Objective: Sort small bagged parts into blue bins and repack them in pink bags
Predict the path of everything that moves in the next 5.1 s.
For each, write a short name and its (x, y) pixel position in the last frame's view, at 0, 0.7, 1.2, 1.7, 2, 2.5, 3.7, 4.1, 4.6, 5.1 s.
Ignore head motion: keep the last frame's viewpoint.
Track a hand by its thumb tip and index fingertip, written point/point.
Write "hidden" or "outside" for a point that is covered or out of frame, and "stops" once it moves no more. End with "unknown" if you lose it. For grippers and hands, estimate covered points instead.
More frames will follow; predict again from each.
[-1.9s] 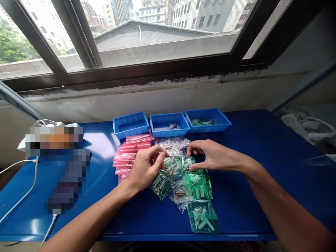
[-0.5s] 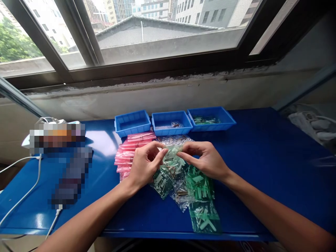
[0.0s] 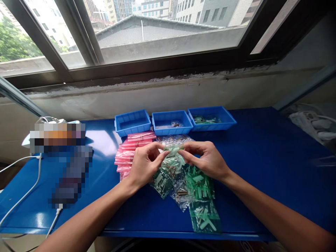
green bag of small parts: (174, 154) (174, 154) (175, 154) (173, 154) (174, 153) (207, 114) (204, 119) stops
green bag of small parts: (200, 184) (200, 184) (200, 184) (200, 184) (200, 184) (200, 184) (180, 156) (176, 149) (174, 146) (174, 149)
left hand: (172, 151)/(167, 154) (163, 151)/(169, 148) (172, 150)/(165, 157) (167, 150)/(167, 150) (169, 151)/(167, 156) (168, 148)/(169, 156) (174, 156)/(172, 156) (170, 152)/(168, 154) (168, 149)/(166, 153) (171, 150)/(166, 153)
right hand: (176, 152)/(177, 157) (182, 153)/(173, 145) (179, 152)/(182, 164) (180, 151)/(172, 148) (177, 154)/(177, 159) (207, 120)/(201, 123) (178, 158)/(183, 155) (179, 150)/(185, 154) (180, 149)/(184, 157) (176, 156)/(178, 155)

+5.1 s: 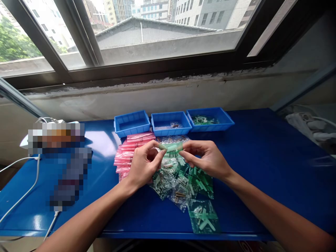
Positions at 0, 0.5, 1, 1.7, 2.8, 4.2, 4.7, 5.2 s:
green bag of small parts: (173, 150) (174, 154) (174, 152) (173, 148) (203, 120) stops
green bag of white strips: (203, 217) (203, 217) (203, 217) (203, 217) (203, 217) (172, 156) (174, 151) (174, 155)
left hand: (170, 151)/(165, 153) (164, 154)/(167, 152) (161, 153)/(168, 147) (167, 150)/(168, 155) (166, 149)/(168, 159) (169, 148)/(166, 148) (172, 150)/(167, 151) (167, 152)/(166, 150)
right hand: (175, 156)/(178, 155) (179, 151)/(175, 148) (182, 150)/(176, 146) (177, 151)/(178, 155) (194, 127)/(188, 124) (175, 158)/(178, 164) (178, 149)/(188, 164) (179, 151)/(172, 145)

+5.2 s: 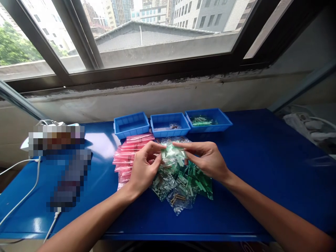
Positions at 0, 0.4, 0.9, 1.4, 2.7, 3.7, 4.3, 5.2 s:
green bag of white strips: (173, 155) (172, 156) (173, 154) (172, 151) (198, 117) stops
green bag of small parts: (196, 176) (196, 176) (196, 176) (196, 176) (196, 176) (177, 161) (175, 153) (174, 153)
left hand: (166, 153)/(165, 151) (164, 154)/(166, 151) (170, 152)/(163, 158) (170, 153)/(167, 155) (170, 155)/(171, 163) (172, 156)/(169, 159) (171, 152)/(165, 156) (164, 153)/(167, 152)
right hand: (178, 152)/(171, 146) (181, 153)/(173, 144) (177, 150)/(189, 166) (178, 150)/(180, 160) (187, 163)/(197, 162) (175, 160)/(174, 151) (176, 152)/(186, 162) (182, 150)/(175, 142)

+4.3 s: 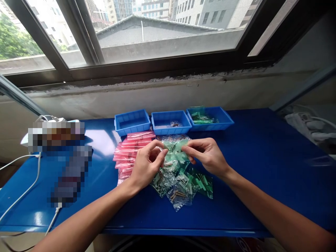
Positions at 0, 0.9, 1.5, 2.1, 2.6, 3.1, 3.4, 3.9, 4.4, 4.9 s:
green bag of small parts: (176, 150) (175, 150) (175, 148) (174, 149) (176, 149) (198, 118) (204, 116) stops
green bag of small parts: (202, 185) (202, 185) (202, 185) (202, 185) (202, 185) (202, 185) (202, 185) (203, 186) (182, 152) (174, 146)
left hand: (172, 150)/(166, 153) (164, 150)/(168, 149) (171, 150)/(166, 154) (172, 149)/(164, 154) (170, 150)/(166, 150) (166, 146)/(166, 149) (168, 149)/(169, 153) (169, 152)/(171, 156) (174, 153)/(172, 152) (166, 146)/(162, 152)
right hand: (177, 149)/(187, 159) (183, 147)/(176, 139) (178, 151)/(181, 161) (177, 149)/(182, 161) (180, 147)/(175, 145) (199, 124)/(197, 128) (189, 135)/(187, 140) (192, 179)/(198, 173) (187, 146)/(195, 146) (180, 151)/(174, 137)

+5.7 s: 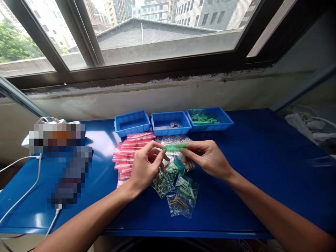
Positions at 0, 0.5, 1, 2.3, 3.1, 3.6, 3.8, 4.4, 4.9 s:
green bag of small parts: (174, 148) (175, 151) (174, 148) (189, 128) (209, 118) stops
green bag of small parts: (183, 165) (183, 165) (183, 165) (183, 165) (182, 162) (177, 153) (173, 146) (173, 147) (175, 150)
left hand: (170, 151)/(165, 152) (164, 150)/(165, 147) (171, 149)/(163, 157) (166, 148)/(166, 154) (170, 152)/(170, 156) (173, 155)/(170, 160) (171, 150)/(166, 155) (172, 151)/(167, 158) (163, 151)/(169, 145)
right hand: (178, 152)/(180, 159) (183, 151)/(172, 141) (177, 151)/(190, 168) (192, 132)/(199, 145) (183, 159)/(189, 157) (178, 155)/(179, 150) (178, 153)/(181, 152) (177, 152)/(178, 154) (184, 149)/(177, 142)

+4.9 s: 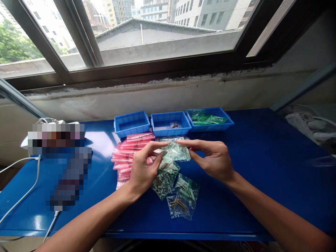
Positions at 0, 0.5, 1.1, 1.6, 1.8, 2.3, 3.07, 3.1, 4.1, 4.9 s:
green bag of small parts: (175, 150) (174, 149) (173, 150) (175, 148) (194, 120) (206, 117) stops
pale green bag of small parts: (187, 188) (187, 188) (187, 188) (187, 188) (187, 188) (187, 188) (179, 152) (177, 151) stops
left hand: (163, 152)/(169, 145) (171, 151)/(164, 161) (164, 150)/(167, 146) (166, 148)/(166, 151) (165, 147)/(167, 152) (167, 149)/(168, 156) (167, 147)/(168, 151) (168, 149)/(168, 151) (174, 154)/(167, 156) (169, 152)/(167, 155)
right hand: (184, 150)/(176, 142) (179, 150)/(184, 160) (182, 149)/(174, 143) (178, 151)/(186, 160) (196, 127)/(196, 132) (180, 163)/(186, 166) (181, 157)/(190, 156) (181, 156)/(189, 155) (175, 157)/(179, 163) (179, 152)/(176, 156)

